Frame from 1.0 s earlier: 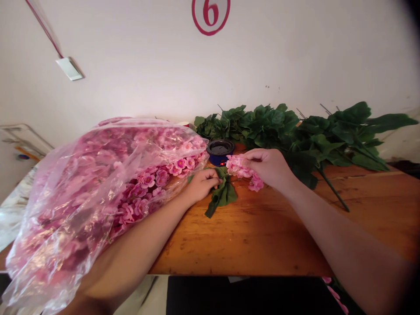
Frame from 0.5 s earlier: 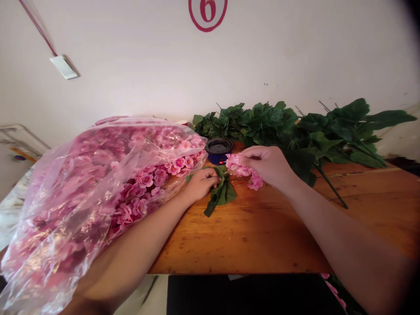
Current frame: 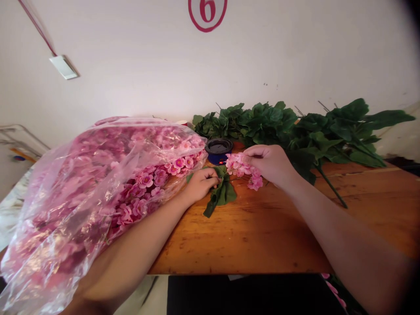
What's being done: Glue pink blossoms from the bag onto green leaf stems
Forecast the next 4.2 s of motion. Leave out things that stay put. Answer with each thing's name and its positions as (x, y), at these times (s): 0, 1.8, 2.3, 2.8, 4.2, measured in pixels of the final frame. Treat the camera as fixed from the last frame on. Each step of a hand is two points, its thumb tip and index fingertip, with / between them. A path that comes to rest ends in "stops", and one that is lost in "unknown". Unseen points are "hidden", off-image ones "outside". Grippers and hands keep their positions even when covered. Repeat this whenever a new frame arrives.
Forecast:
left hand: (218, 180)/(216, 185) (226, 184)/(220, 187) (225, 188)/(222, 189) (225, 186)/(220, 187) (218, 172)/(213, 175)
right hand: (244, 158)/(242, 160) (242, 177)/(236, 174) (241, 175)/(233, 181) (240, 174)/(232, 180) unknown

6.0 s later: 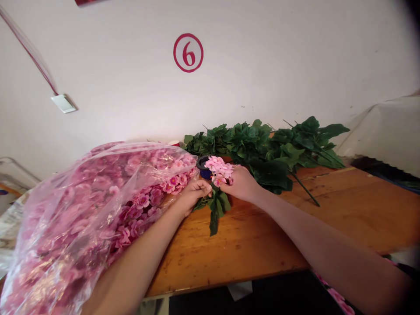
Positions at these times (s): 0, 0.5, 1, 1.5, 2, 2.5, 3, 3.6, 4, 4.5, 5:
left hand: (213, 188)/(210, 192) (212, 187)/(210, 191) (211, 187)/(208, 191) (210, 190)/(208, 193) (208, 187)/(208, 187) (206, 189)/(209, 188) (205, 188)/(208, 187) (203, 187)/(207, 186) stops
right hand: (219, 182)/(223, 182) (221, 181)/(229, 185) (226, 173)/(228, 174) (230, 174)/(232, 178) (232, 173)/(235, 177) (224, 182)/(221, 186) (220, 184)/(218, 188) (223, 180)/(225, 187) (226, 179)/(224, 179) (220, 181)/(218, 178) (225, 179)/(223, 181)

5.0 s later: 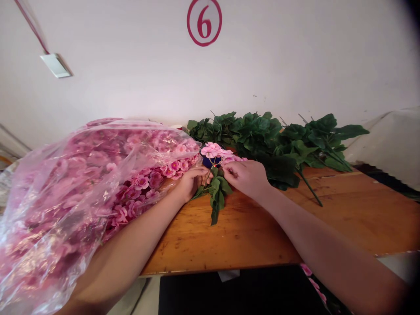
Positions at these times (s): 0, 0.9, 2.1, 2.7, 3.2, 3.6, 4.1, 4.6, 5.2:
right hand: (229, 168)/(227, 171) (227, 169)/(225, 169) (237, 163)/(237, 165) (242, 160)/(241, 162) (253, 156)/(252, 158) (280, 154)/(279, 157) (360, 129)/(352, 146) (385, 120)/(370, 126) (241, 157)/(237, 157)

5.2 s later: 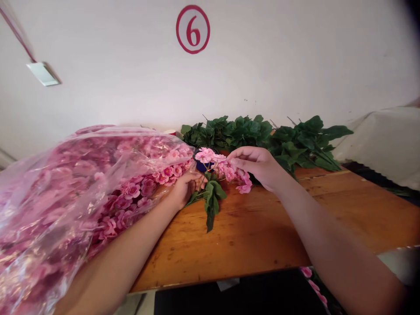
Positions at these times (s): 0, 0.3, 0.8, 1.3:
left hand: (200, 176)/(205, 181) (200, 176)/(205, 181) (202, 178)/(207, 181) (208, 189)/(207, 190)
right hand: (231, 162)/(228, 162) (229, 164)/(223, 161) (236, 163)/(228, 152) (239, 153)/(234, 148)

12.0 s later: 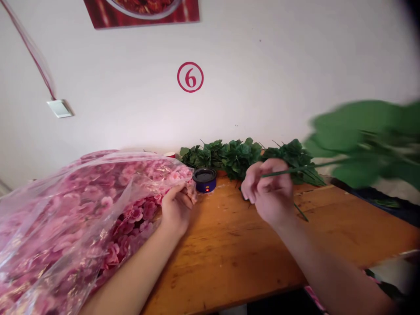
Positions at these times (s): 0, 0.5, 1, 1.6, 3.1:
green leaf stem: (271, 182) (266, 184) (263, 185) (259, 186) (196, 199)
left hand: (184, 184)/(186, 189) (190, 187)/(192, 192) (194, 189)/(195, 194) (198, 191)/(199, 196) (199, 189)/(201, 192)
right hand: (262, 180)/(260, 171) (257, 161)/(273, 155) (252, 170)/(262, 168) (252, 164)/(256, 170) (227, 183)/(221, 192)

